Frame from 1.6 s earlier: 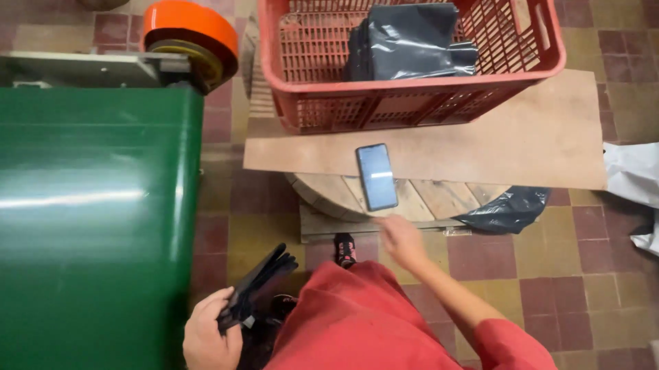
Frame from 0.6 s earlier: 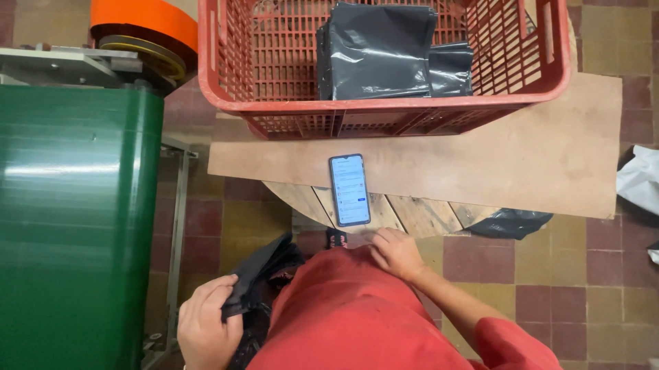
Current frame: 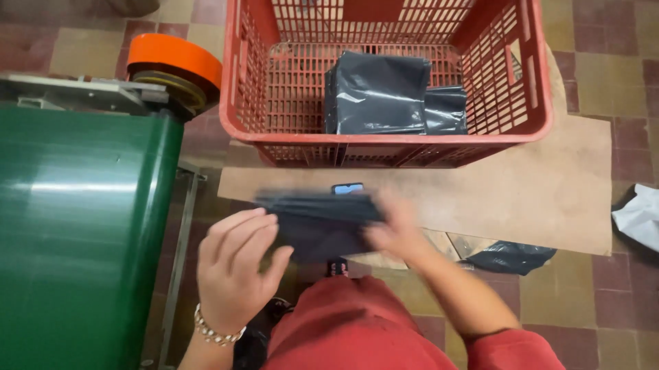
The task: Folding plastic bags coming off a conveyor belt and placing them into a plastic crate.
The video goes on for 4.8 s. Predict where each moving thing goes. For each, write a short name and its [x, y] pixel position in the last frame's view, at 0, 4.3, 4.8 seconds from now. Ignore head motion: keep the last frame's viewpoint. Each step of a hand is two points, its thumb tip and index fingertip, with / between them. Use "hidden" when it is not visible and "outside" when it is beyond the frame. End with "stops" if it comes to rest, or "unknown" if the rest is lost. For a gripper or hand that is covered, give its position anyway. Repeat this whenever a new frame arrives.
folded black plastic bag bundle: [317, 223] [422, 116] hidden
right hand: [367, 216]/[357, 200] [233, 330]/[234, 331] outside

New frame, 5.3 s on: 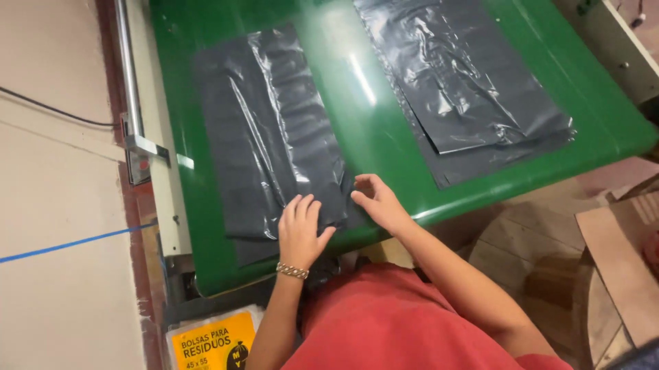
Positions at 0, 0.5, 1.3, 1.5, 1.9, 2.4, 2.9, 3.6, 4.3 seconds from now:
black plastic bag: [273, 139] [263, 142] [272, 114] [272, 112] [261, 121] [255, 135] [253, 143] [248, 142] [262, 104]
left hand: [331, 229]/[318, 203] [319, 209]/[309, 202] [298, 198]/[297, 207] [313, 195]/[311, 200] [321, 220]/[314, 202] [319, 216]/[317, 214] [324, 222]/[320, 216] [251, 239]/[253, 225] [213, 86]/[207, 86]
right hand: [353, 194]/[357, 179] [338, 173]/[340, 162] [341, 187]/[338, 177] [342, 200]/[344, 204] [351, 199]/[356, 192] [332, 186]/[356, 170] [323, 181]/[351, 167] [329, 194]/[339, 154] [322, 35]/[310, 73]

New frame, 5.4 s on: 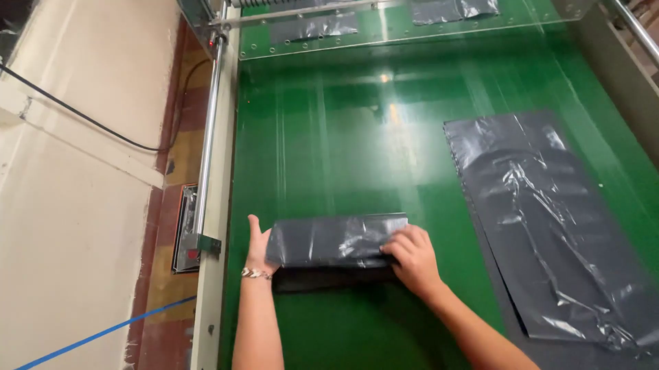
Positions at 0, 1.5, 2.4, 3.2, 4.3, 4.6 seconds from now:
black plastic bag: [336, 247] [350, 274] [345, 279] stops
black plastic bag: [551, 242] [551, 242] [552, 233] [553, 229] [564, 254] [505, 234]
left hand: [252, 218]/[287, 224] [319, 263]/[331, 283] [541, 336]/[523, 328] outside/[571, 332] [546, 318]/[547, 315] [464, 190]/[447, 181]
right hand: [390, 252]/[383, 249] [373, 313]/[365, 307] outside [626, 318]/outside outside [615, 164]/[576, 187]

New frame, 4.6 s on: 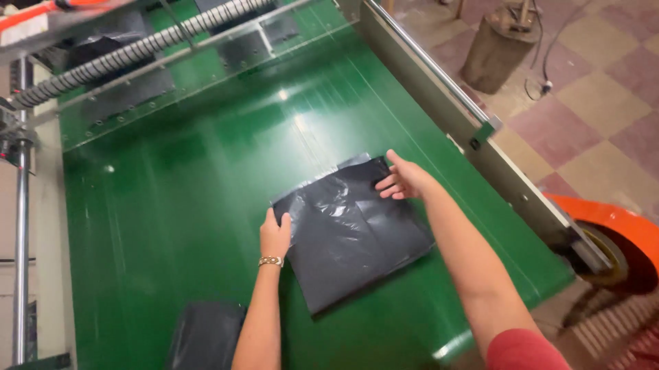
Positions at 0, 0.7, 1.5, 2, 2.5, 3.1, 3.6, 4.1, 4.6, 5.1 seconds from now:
black plastic bag: [208, 337] [208, 337] [208, 337] [208, 337] [208, 337] [220, 333] [232, 313] [230, 315] [258, 346] outside
black plastic bag: [350, 234] [337, 224] [356, 247] [372, 247] [383, 244] [229, 344] [212, 325] [209, 331] outside outside
left hand: [285, 215]/[274, 210] [312, 225]/[322, 218] [332, 302]/[324, 295] [346, 231]/[357, 258] [359, 237]/[344, 235] [174, 351]/[165, 350] [183, 329]/[176, 330] [185, 332]/[170, 331] outside outside
right hand: [389, 151]/[382, 176] [357, 171]/[360, 163] [404, 261]/[390, 242] [382, 284]/[386, 296] [395, 248]/[398, 253] [247, 347]/[249, 332] [210, 337]/[214, 321] [225, 330]/[227, 317] outside/[231, 345] outside

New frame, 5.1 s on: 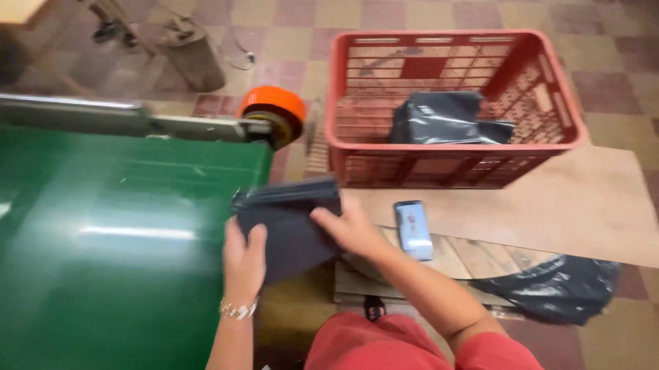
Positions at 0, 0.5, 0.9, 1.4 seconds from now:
black plastic bag: [290, 230] [527, 105] [493, 136] [495, 146]
black plastic bag: [290, 226] [531, 98] [495, 131] [496, 141]
left hand: [257, 228]/[247, 212] [432, 161]/[430, 161] [401, 190]/[402, 189] [353, 243]/[356, 243]
right hand: [315, 212]/[316, 204] [546, 90]/[552, 82] [495, 132]/[496, 129] [484, 143]/[471, 126]

